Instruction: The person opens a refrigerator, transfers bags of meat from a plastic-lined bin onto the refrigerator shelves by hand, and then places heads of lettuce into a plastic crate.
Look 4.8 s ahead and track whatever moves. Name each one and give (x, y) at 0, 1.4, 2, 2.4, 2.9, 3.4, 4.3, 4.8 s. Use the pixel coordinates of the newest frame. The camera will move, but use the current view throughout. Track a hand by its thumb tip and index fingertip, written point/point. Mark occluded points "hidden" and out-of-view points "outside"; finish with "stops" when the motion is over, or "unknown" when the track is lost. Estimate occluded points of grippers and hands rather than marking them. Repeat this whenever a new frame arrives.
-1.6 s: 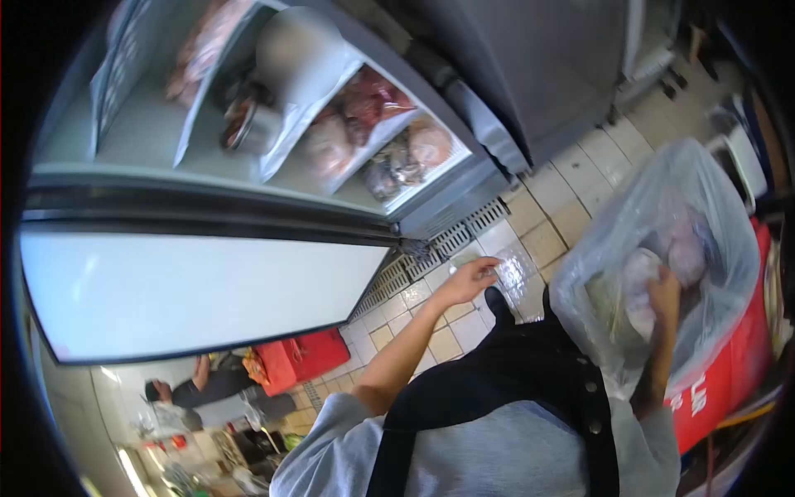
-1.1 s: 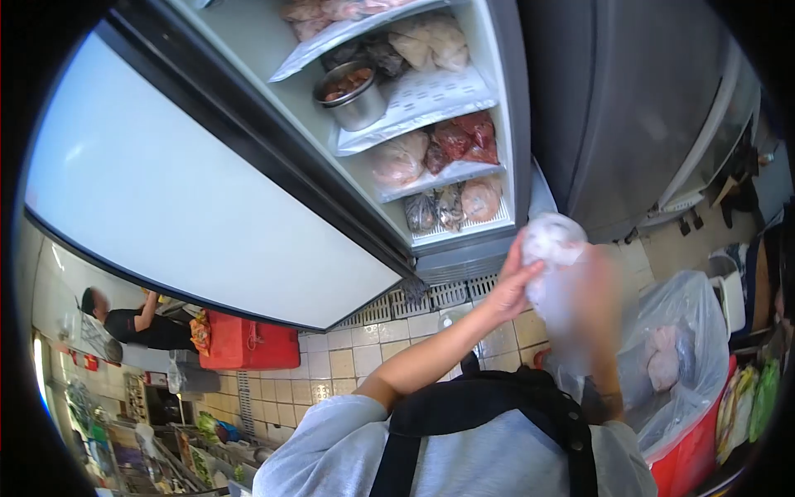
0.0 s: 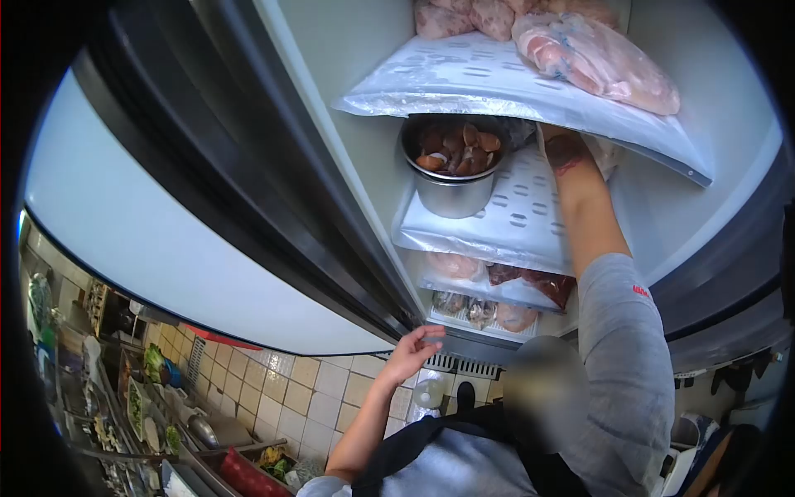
bag of pale chicken pieces: hidden outside outside outside (519, 468) (474, 351) (484, 235) hidden
left hand: (440, 347)/(442, 330) (429, 467)/(436, 451) (449, 496)/(457, 481) (476, 491)/(488, 479) (526, 454)/(536, 459) (481, 355)/(488, 356) (493, 232)/(491, 223) (493, 243)/(490, 230)
right hand: (538, 89)/(544, 78) outside outside outside (527, 488)/(548, 476) (538, 492)/(555, 493) outside outside

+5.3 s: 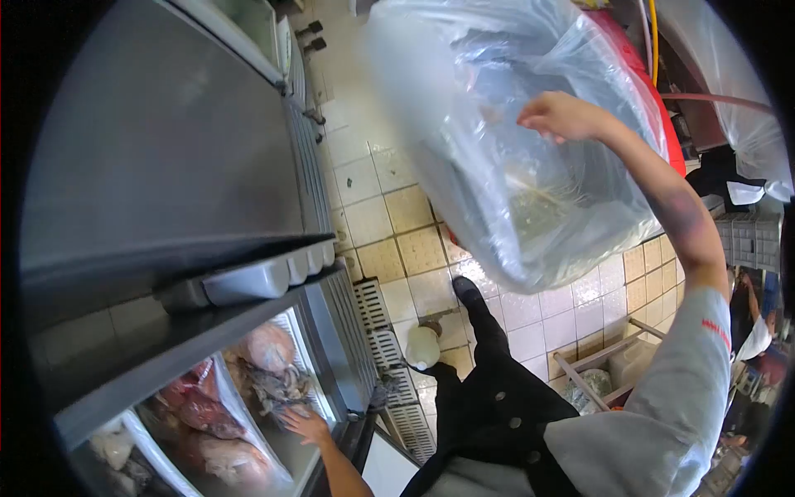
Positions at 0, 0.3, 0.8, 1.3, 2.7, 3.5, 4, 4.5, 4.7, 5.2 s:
bag of pale chicken with blue marking: (492, 116) (451, 84) (461, 101) (592, 104) (208, 363) hidden hidden hidden hidden hidden
round bag of pink meat: (270, 347) (270, 347) (270, 347) (270, 347) (270, 347) (265, 342) (257, 374) hidden hidden hidden
left hand: (307, 406)/(284, 407) (330, 434)/(303, 428) (353, 416)/(341, 407) (386, 328)/(382, 295) (200, 371)/(199, 370) (273, 336)/(256, 359) (247, 389)/(245, 383) (210, 389)/(208, 392) (209, 387)/(206, 392) (244, 335)/(245, 331)
right hand: (530, 124)/(526, 123) (460, 99)/(440, 63) (467, 90)/(467, 85) (628, 104)/(589, 76) (397, 340)/(390, 327) (378, 346)/(374, 336) (382, 347)/(377, 339) (397, 353)/(390, 345) (403, 356)/(396, 347) (413, 337)/(409, 328)

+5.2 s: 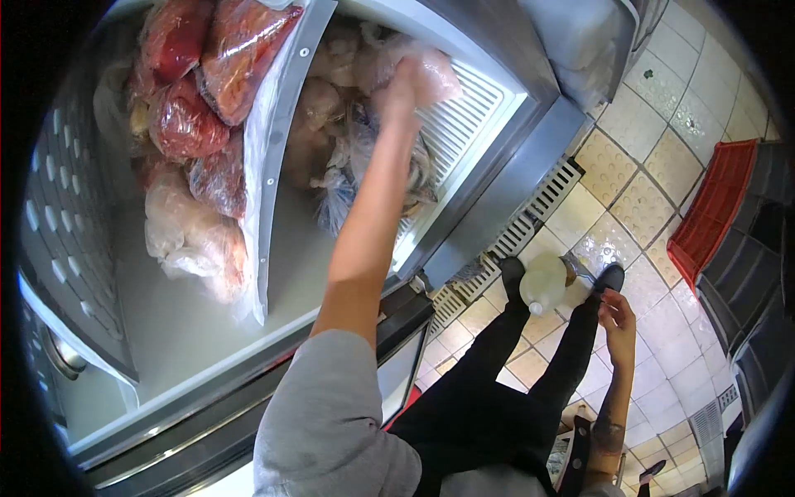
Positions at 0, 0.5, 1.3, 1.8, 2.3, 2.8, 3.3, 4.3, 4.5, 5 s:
left hand: (405, 57)/(408, 57) (404, 67)/(390, 51) (264, 127)/(255, 135) (313, 157)/(297, 163) (573, 302)/(540, 237) (726, 427)/(741, 378) unknown
right hand: (601, 312)/(607, 294) (576, 314)/(579, 295) (573, 298)/(572, 282) (656, 344)/(665, 326) unknown

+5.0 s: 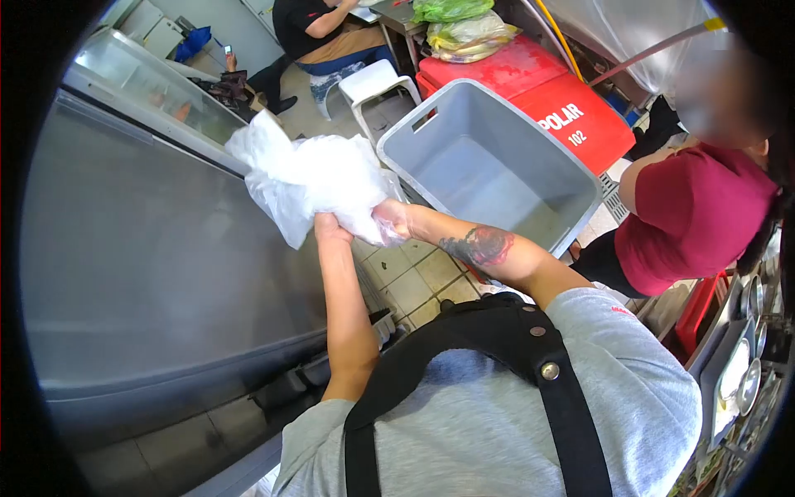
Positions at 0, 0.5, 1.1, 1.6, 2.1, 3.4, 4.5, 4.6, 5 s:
clear plastic bin liner: (317, 180) (325, 217) (314, 182) (306, 167) (299, 146) (302, 126) hidden hidden (425, 69)
gray plastic crate: (491, 171) (477, 171) (453, 108) (464, 58) (515, 71) (572, 98) stops
bagged head of green lettuce: (452, 7) (452, 7) (452, 7) (452, 7) (452, 7) (457, 0) (536, 0) (553, 19) (533, 94)
left hand: (323, 184)/(335, 173) (328, 207)/(334, 205) (318, 177)/(317, 181) (302, 165)/(300, 168) (291, 143)/(289, 146) (303, 101)/(300, 105) (376, 35)/(378, 34) (378, 37)/(379, 37) (402, 41)/(405, 41)
right hand: (355, 200)/(342, 214) (555, 206)/(571, 195) (534, 120)/(539, 130) (522, 12)/(528, 23) (530, 39)/(533, 53) outside outside (561, 10)/(556, 11) (525, 86)/(526, 93)

